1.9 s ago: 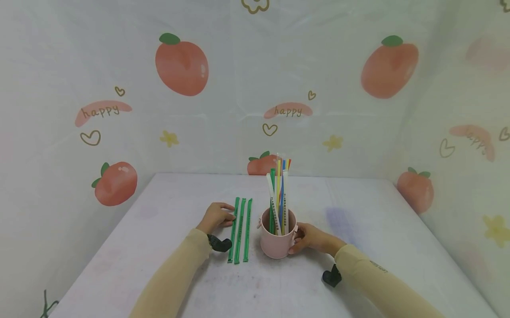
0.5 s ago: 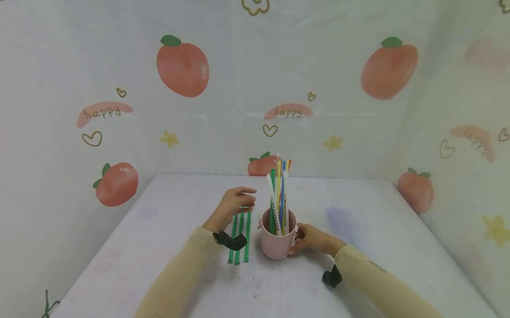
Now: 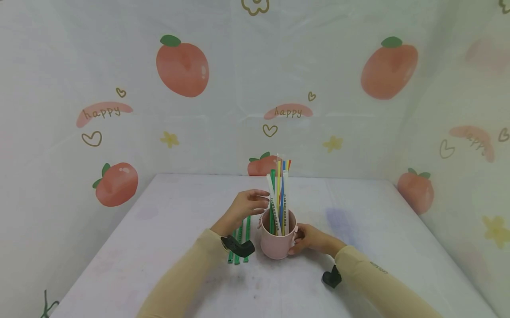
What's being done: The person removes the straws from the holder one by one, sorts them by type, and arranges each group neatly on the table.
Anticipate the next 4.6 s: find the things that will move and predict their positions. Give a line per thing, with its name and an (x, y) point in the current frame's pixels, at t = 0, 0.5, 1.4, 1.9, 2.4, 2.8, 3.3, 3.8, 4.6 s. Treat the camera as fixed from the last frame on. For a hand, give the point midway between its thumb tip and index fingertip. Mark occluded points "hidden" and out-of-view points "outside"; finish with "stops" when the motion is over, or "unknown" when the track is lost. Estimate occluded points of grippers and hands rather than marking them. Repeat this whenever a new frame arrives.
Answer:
green wrapped straw: (273, 206) (273, 206) (273, 206) (271, 201) (265, 193) (259, 186) (244, 175) (233, 183) (230, 212)
left hand: (266, 199) (270, 203) (270, 205) (266, 198) (260, 189) (253, 181) (237, 168) (225, 174) (225, 197)

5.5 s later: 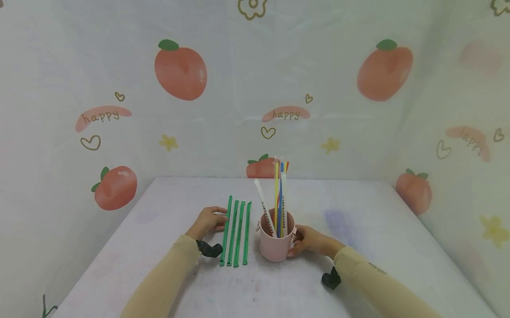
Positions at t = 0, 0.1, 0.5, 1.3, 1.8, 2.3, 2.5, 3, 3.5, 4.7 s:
left hand: (224, 217) (225, 217) (225, 219) (226, 220) (225, 219) (224, 219) (224, 220) (224, 219) (224, 218) (244, 196)

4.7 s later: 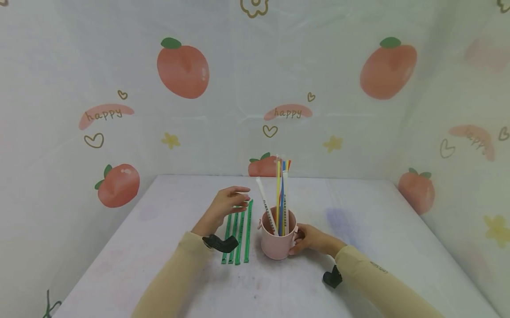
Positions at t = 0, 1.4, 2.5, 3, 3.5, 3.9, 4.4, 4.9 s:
white paper-wrapped straw: (268, 212) (268, 212) (267, 206) (261, 198) (242, 183) (233, 186) (233, 203) (227, 221)
left hand: (245, 194) (262, 203) (260, 196) (251, 184) (229, 169) (222, 171) (224, 183) (224, 202)

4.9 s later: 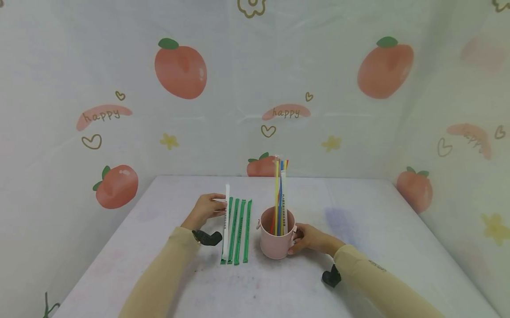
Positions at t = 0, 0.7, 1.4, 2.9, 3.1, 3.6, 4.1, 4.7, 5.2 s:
left hand: (223, 202) (220, 212) (221, 214) (220, 214) (220, 214) (220, 214) (219, 212) (229, 192) (257, 186)

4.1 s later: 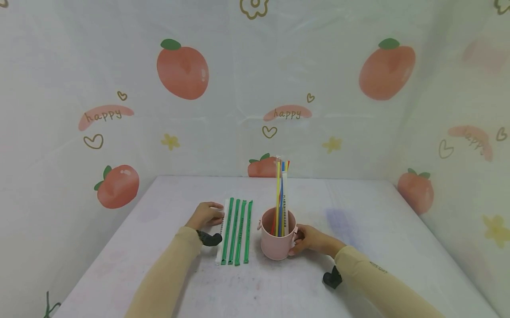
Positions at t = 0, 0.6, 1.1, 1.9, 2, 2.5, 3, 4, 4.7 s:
white paper-wrapped straw: (285, 208) (285, 208) (285, 208) (285, 208) (285, 208) (285, 208) (289, 209) (296, 212) (299, 213)
left hand: (220, 213) (230, 192) (258, 187) (277, 200) (279, 200) (281, 199) (286, 203) (293, 214) (296, 221)

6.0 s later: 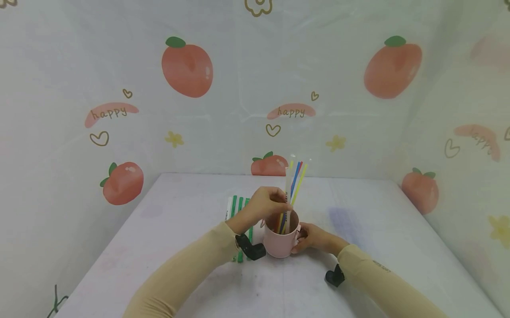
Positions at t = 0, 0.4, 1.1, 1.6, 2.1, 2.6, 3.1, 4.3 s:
white paper-wrapped straw: (287, 203) (282, 193) (257, 171) (241, 185) (230, 197) (224, 212) (222, 222) (221, 226)
left hand: (288, 206) (282, 193) (256, 166) (240, 176) (227, 186) (221, 200) (218, 213) (218, 218)

